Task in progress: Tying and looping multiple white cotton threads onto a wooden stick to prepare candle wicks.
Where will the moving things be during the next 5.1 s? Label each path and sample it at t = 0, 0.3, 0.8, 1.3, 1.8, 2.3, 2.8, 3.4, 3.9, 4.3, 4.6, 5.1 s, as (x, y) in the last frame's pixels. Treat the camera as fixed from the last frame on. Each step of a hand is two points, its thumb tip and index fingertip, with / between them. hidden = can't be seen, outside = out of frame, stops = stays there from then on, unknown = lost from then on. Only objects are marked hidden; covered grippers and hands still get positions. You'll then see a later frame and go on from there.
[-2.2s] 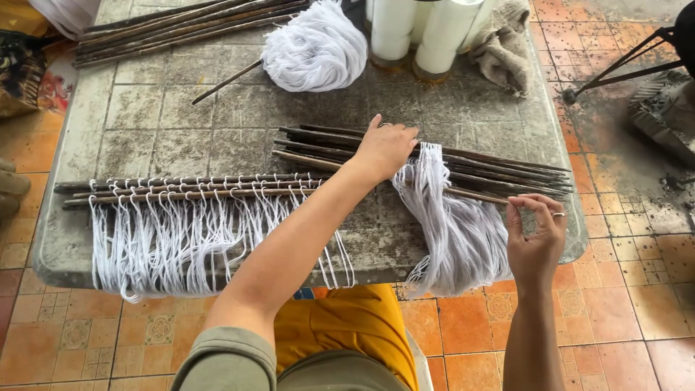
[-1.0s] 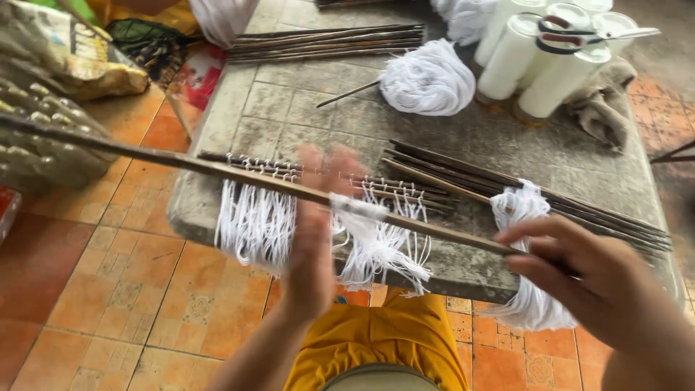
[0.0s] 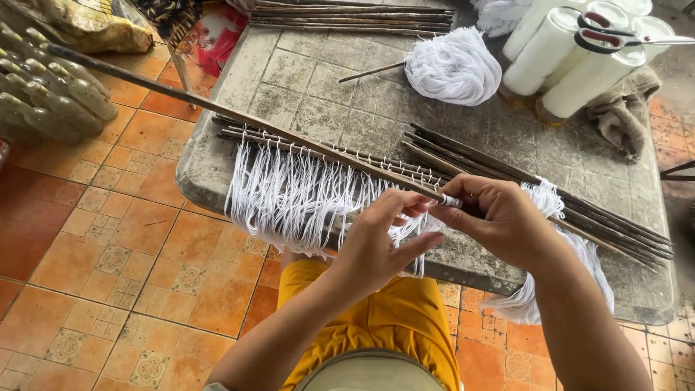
wooden stick with white thread loops: (277, 133) (306, 139) (327, 148) (325, 145) (336, 147) (337, 155) (351, 166) (378, 176) (321, 151) (310, 145) (317, 156) (343, 161)
left hand: (440, 238)/(430, 209) (427, 222)/(429, 215) (416, 218)/(422, 209) (455, 229)/(421, 173) (413, 202)/(414, 206) (374, 209)/(383, 196) (293, 178)/(287, 161) (237, 173)/(233, 145) (410, 233)/(408, 201) (419, 216)/(420, 213) (403, 211)/(406, 207) (243, 150)/(247, 143)
right hand: (436, 216)/(434, 212) (451, 217)/(450, 212) (451, 217)/(451, 215) (448, 212)/(450, 214) (451, 213)/(452, 213) (447, 219)/(450, 221) (462, 230)/(459, 228) (491, 238)/(486, 224) (433, 215)/(433, 215) (431, 213)/(432, 206) (434, 216)/(434, 211) (457, 222)/(462, 223)

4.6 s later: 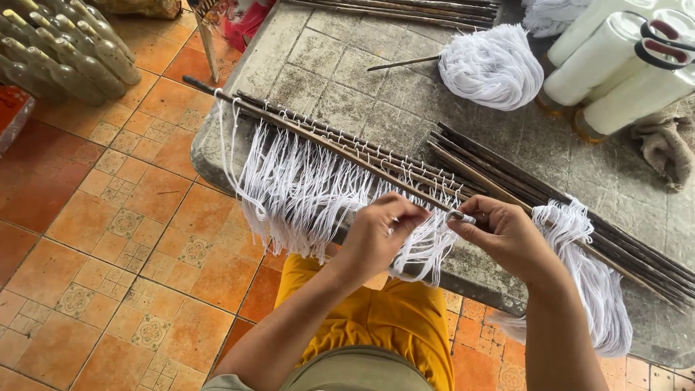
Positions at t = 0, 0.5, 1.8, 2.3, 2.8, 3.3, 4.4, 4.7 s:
wooden stick with white thread loops: (337, 151) (363, 159) (349, 157) (329, 145) (314, 145) (318, 134) (304, 137) (325, 146)
left hand: (422, 222)/(426, 218) (260, 138)/(265, 131) (270, 150)/(279, 144) (388, 214)/(391, 204) (427, 231)/(426, 216) (420, 235)/(413, 227) (359, 189)/(365, 193) (262, 156)/(277, 151)
right hand: (454, 230)/(454, 224) (478, 238)/(482, 239) (460, 234)/(459, 234) (448, 229)/(448, 227) (435, 242)/(436, 225) (434, 235)/(434, 216) (425, 236)/(428, 232) (433, 237)/(433, 234)

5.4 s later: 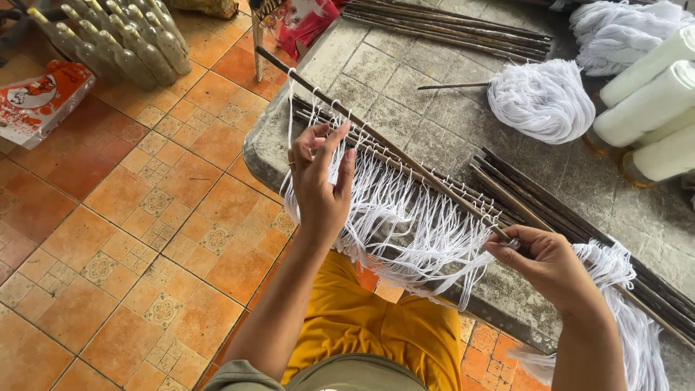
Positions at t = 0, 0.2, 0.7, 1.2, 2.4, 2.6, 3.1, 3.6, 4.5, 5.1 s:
wooden stick with white thread loops: (393, 150) (386, 142) (364, 131) (376, 156) (381, 164) (402, 149) (400, 137) (371, 142) (395, 141) (394, 141)
left hand: (353, 150)/(344, 125) (379, 177)/(377, 164) (460, 243)/(460, 241) (341, 163)/(343, 161) (345, 178)/(355, 171) (337, 206)/(347, 191) (372, 306)/(353, 317) (471, 246)/(476, 244) (446, 226)/(450, 232) (449, 231)/(461, 217)
right hand: (489, 250)/(485, 247) (487, 247)/(481, 241) (472, 241)/(471, 236) (477, 253)/(476, 252) (489, 256)/(498, 248) (505, 244)/(515, 244) (496, 233)/(498, 240) (482, 254)/(483, 245) (481, 249)/(484, 247) (484, 240)/(483, 229)

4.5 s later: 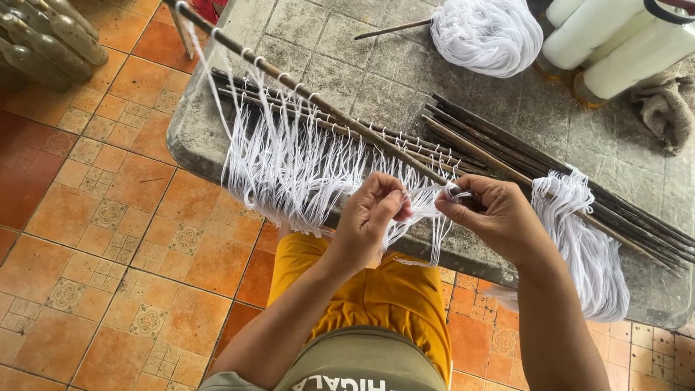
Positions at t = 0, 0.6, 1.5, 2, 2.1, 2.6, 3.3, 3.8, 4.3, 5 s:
wooden stick with white thread loops: (326, 106) (324, 106) (320, 109) (316, 107) (318, 107) (296, 111) (317, 109) stops
left hand: (397, 193)/(403, 198) (402, 197)/(411, 179) (393, 194)/(391, 185) (384, 187)/(390, 173) (368, 178)/(366, 171) (396, 197)/(388, 198) (383, 187)/(387, 172) (395, 193)/(397, 187) (396, 183)/(399, 179) (391, 179)/(380, 166)
right hand: (439, 210)/(442, 206) (439, 200)/(438, 187) (454, 214)/(452, 205) (448, 207)/(457, 206) (449, 207)/(458, 207) (439, 206)/(447, 206) (443, 200)/(451, 201) (444, 202)/(452, 200) (446, 204)/(453, 202) (448, 204)/(457, 203)

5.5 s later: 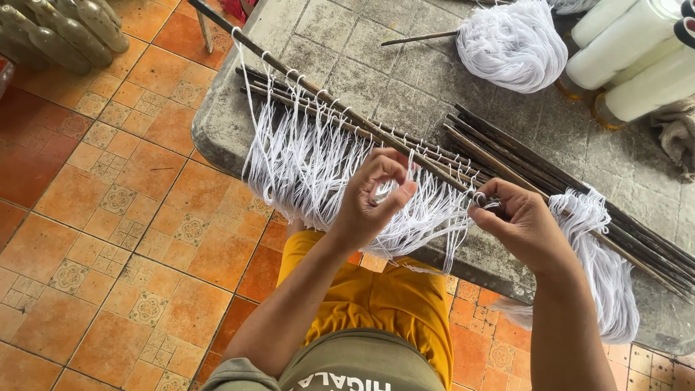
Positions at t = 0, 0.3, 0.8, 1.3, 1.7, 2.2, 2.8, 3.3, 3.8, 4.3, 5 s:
wooden stick with white thread loops: (350, 113) (359, 106) (350, 115) (357, 112) (357, 113) (364, 113) (338, 120) (336, 123) (362, 117) (368, 116) (384, 108)
left hand: (410, 188)/(401, 187) (396, 172)/(393, 175) (377, 163)/(378, 152) (384, 169)/(389, 168) (402, 173)/(380, 140) (393, 174)/(401, 157) (384, 179)/(381, 182) (407, 190)/(389, 149) (371, 172)/(380, 162) (358, 170)/(371, 158) (375, 200)/(374, 188)
right hand: (470, 211)/(480, 210) (473, 209)/(481, 210) (473, 215)/(480, 213) (475, 212)/(484, 212) (475, 213)/(485, 214) (477, 213)/(487, 211) (470, 217)/(480, 217) (464, 218)/(473, 216) (481, 212)/(486, 211) (485, 211)/(485, 207) (494, 203)/(496, 200)

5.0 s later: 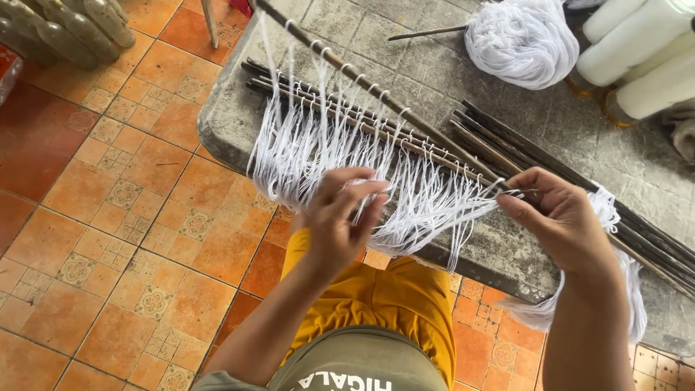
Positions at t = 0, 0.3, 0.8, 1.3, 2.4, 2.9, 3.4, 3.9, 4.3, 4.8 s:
wooden stick with white thread loops: (391, 104) (374, 111) (369, 113) (371, 111) (373, 109) (375, 106) (366, 109) (380, 104) (397, 96) (369, 106)
left hand: (381, 197)/(381, 184) (474, 207)/(477, 207) (386, 157)/(391, 146) (433, 191)/(431, 165) (464, 206)/(462, 192) (396, 161)/(404, 153) (403, 169)/(405, 158) (403, 173)/(404, 176) (368, 163)/(362, 164) (475, 212)/(478, 209)
right hand: (502, 201)/(505, 198) (495, 209)/(496, 202) (490, 210)/(494, 209) (490, 206)/(495, 205) (494, 206)/(491, 184) (487, 196)/(484, 187) (482, 196)/(482, 184) (492, 196)/(496, 178) (499, 186)/(509, 187) (486, 205)/(489, 197)

